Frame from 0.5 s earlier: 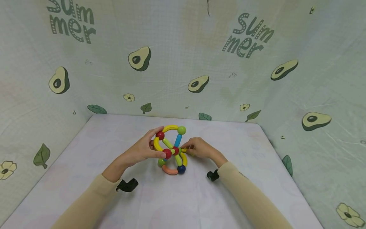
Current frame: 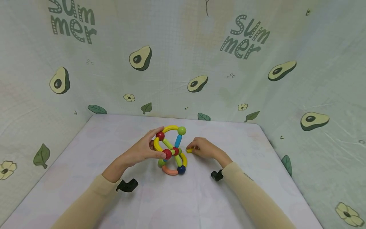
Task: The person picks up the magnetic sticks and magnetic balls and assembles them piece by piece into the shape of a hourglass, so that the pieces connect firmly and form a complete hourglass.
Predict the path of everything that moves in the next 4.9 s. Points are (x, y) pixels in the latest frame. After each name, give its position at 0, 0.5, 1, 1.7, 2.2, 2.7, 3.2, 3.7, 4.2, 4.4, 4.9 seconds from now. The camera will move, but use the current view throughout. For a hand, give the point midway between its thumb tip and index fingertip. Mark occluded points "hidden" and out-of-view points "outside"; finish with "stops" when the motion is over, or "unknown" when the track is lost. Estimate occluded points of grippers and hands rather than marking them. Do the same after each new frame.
yellow curved magnetic stick: (191, 151) (195, 147) (196, 139) (193, 137) (195, 139) (199, 141) (201, 142) (199, 143) (196, 146) (195, 147) (193, 147)
multicolored magnetic stick-and-ball hourglass structure: (173, 151) (173, 150) (173, 151) (173, 151) (177, 151) (182, 150) stops
left hand: (165, 141) (165, 141) (165, 141) (166, 141) (170, 141) (175, 140) (177, 140) stops
right hand: (189, 152) (194, 149) (192, 138) (189, 133) (192, 133) (199, 133) (200, 134) (199, 134) (197, 135) stops

